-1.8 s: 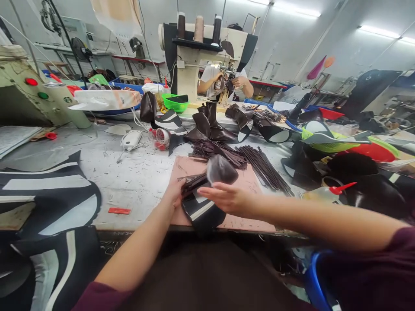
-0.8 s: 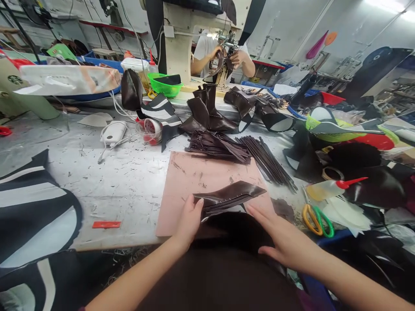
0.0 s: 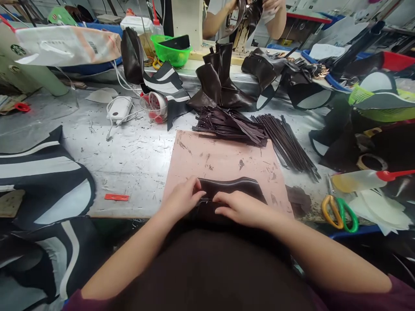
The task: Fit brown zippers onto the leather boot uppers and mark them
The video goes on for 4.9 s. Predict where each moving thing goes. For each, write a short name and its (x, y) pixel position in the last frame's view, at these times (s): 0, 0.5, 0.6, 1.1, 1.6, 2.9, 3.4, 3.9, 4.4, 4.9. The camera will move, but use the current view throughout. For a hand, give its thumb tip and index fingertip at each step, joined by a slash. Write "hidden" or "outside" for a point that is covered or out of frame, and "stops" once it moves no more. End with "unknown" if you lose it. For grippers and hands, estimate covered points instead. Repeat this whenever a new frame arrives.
left hand: (204, 192)/(200, 192) (203, 203)/(214, 200) (199, 202)/(212, 203) (190, 219)/(192, 225) (193, 214)/(200, 218) (208, 225)/(205, 203) (207, 224)/(210, 202) (216, 223)/(215, 208) (211, 213)/(214, 211) (212, 219)/(214, 217)
right hand: (216, 213)/(213, 210) (211, 212)/(217, 216) (212, 212)/(217, 216) (210, 212)/(216, 217) (209, 208)/(215, 210) (225, 202)/(229, 206) (224, 199)/(228, 204) (222, 202)/(226, 206) (234, 205)/(236, 209) (233, 200)/(236, 205)

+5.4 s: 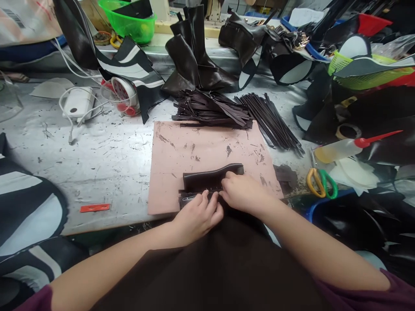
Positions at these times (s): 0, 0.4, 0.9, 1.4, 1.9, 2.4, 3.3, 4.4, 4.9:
brown leather boot upper with zipper: (214, 187) (218, 188) (216, 186) (222, 187) (223, 186) (222, 187) (227, 192) (218, 188) (218, 189)
white and yellow marking pen: hidden hidden hidden hidden hidden (265, 178) (301, 133) (233, 196) (227, 200)
left hand: (212, 217)/(219, 206) (215, 209)/(217, 204) (225, 210)/(233, 199) (226, 213)/(232, 203) (226, 209)/(233, 202) (225, 207)/(232, 202) (206, 211)/(217, 203) (201, 214)/(212, 201) (201, 214)/(213, 201)
right hand: (223, 193)/(226, 191) (238, 193)/(242, 200) (237, 190)/(239, 193) (256, 196)/(260, 200) (259, 193)/(264, 204) (260, 192)/(272, 193) (266, 147)/(275, 152) (219, 191)/(218, 194) (214, 195)/(212, 199)

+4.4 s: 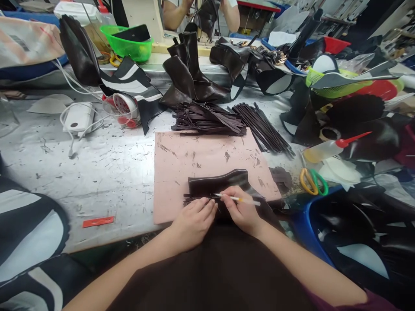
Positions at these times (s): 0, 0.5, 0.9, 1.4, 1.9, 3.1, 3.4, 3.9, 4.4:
white and yellow marking pen: (237, 199) (231, 202) (231, 202) (231, 201) (239, 198) (235, 199) (235, 199) (235, 198) (265, 191)
left hand: (207, 219)/(217, 206) (207, 219)/(217, 206) (206, 219)/(217, 206) (206, 219)/(217, 205) (207, 218)/(217, 206) (208, 218)/(218, 206) (208, 218)/(218, 206) (208, 218)/(217, 206) (205, 214)/(209, 207)
right hand: (224, 195)/(222, 197) (220, 198)/(217, 203) (220, 198)/(219, 204) (221, 199)/(220, 205) (227, 195)/(225, 201) (225, 196)/(226, 204) (225, 196)/(225, 204) (225, 195)/(224, 203) (254, 185)/(254, 199)

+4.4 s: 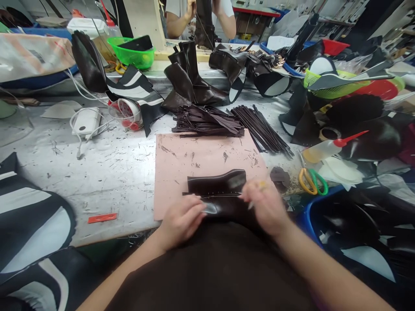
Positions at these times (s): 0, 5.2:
brown leather boot upper with zipper: (222, 194) (212, 64)
white and yellow marking pen: (258, 187) (239, 168)
right hand: (247, 181)/(247, 195) (236, 53)/(230, 50)

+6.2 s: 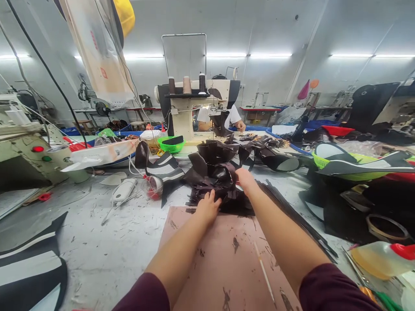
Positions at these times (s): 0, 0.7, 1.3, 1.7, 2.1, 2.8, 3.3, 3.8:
brown zipper: hidden (193, 234) (252, 294) (248, 306) (252, 305) (245, 309) outside outside
left hand: (219, 210)/(220, 201) (197, 218)/(200, 215) outside (213, 310)/outside (221, 297)/(218, 305) (191, 300)/outside outside/(28, 309) outside

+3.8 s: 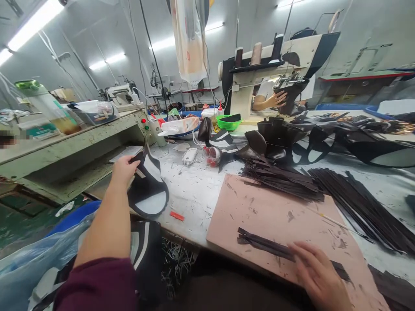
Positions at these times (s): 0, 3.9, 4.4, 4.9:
brown zipper: (290, 253) (288, 244) stops
brown leather boot upper with buckle and striped lining: (147, 183) (278, 209) stops
left hand: (139, 162)/(137, 159) (244, 245)/(251, 236) (245, 246)/(250, 236) (247, 247)/(250, 239)

